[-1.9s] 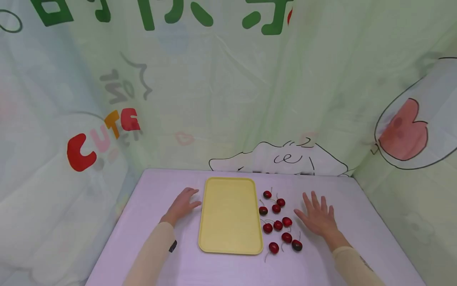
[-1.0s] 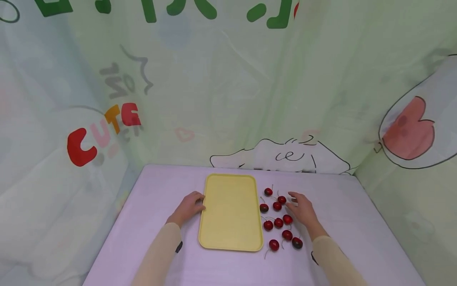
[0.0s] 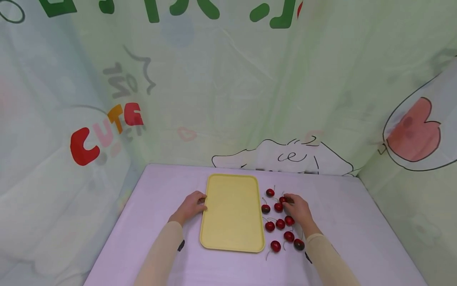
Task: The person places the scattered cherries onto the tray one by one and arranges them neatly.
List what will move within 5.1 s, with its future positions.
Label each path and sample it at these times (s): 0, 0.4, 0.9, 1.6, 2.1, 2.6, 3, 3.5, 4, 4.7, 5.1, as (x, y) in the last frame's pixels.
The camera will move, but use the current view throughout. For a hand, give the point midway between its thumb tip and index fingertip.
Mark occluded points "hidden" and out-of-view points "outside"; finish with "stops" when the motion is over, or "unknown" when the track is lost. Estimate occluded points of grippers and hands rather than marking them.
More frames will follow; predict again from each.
red cherry: (283, 200) (283, 199) (275, 188) (252, 184) (236, 185) (224, 187) (221, 186) (217, 185) stops
right hand: (294, 199) (294, 198) (286, 187) (263, 182) (247, 183) (234, 186) (231, 184) (227, 183) (229, 182) (253, 173) (273, 173)

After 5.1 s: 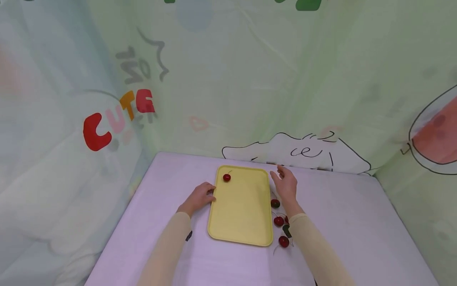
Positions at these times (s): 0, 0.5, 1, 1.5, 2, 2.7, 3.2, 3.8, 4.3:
red cherry: (280, 188) (280, 188) (280, 188) (280, 188) (281, 185) (266, 176) (252, 178) (243, 181) (241, 179)
right hand: (285, 169) (301, 174) (298, 181) (293, 184) (292, 183) (277, 174) (262, 176) (253, 179) (251, 178)

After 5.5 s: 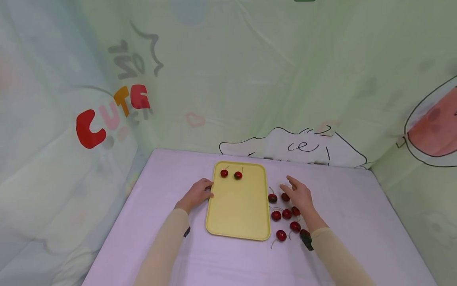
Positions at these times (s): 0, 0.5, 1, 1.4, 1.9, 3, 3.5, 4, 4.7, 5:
red cherry: (286, 197) (286, 197) (286, 197) (286, 194) (282, 185) (256, 176) stops
right hand: (294, 180) (294, 191) (295, 193) (296, 191) (292, 183) (266, 174) (264, 175) (265, 174) (289, 176) (304, 186)

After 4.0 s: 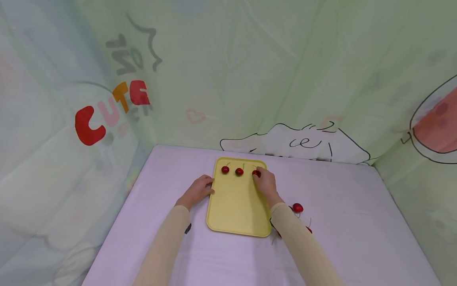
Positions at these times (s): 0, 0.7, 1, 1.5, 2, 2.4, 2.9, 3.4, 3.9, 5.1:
dark red cherry: (306, 232) (306, 232) (306, 232) (306, 232) (306, 232) (306, 232) (305, 234) (306, 234) (306, 230) (269, 191)
right hand: (266, 171) (291, 173) (306, 183) (312, 199) (313, 204) (315, 214) (318, 222) (316, 227) (316, 227) (280, 190)

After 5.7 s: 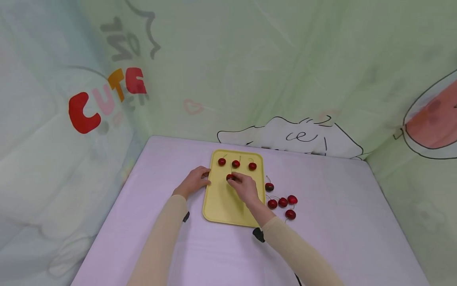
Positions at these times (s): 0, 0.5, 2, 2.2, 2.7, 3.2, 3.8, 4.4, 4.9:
dark red cherry: (231, 178) (222, 177) stops
red cherry: (291, 214) (291, 214) (291, 214) (291, 214) (291, 214) (291, 214) (291, 214) (290, 215) (285, 206)
right hand: (241, 176) (232, 176) (251, 175) (266, 175) (293, 186) (307, 207) (302, 213) (302, 213) (295, 205)

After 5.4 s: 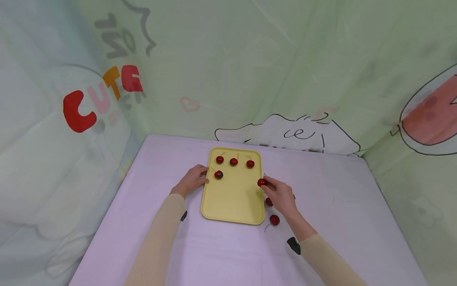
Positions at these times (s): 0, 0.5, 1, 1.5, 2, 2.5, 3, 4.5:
red cherry: (262, 183) (239, 176) (234, 175) stops
right hand: (273, 182) (250, 174) (245, 172) (244, 171) (253, 171) (288, 179) (307, 191) (301, 194)

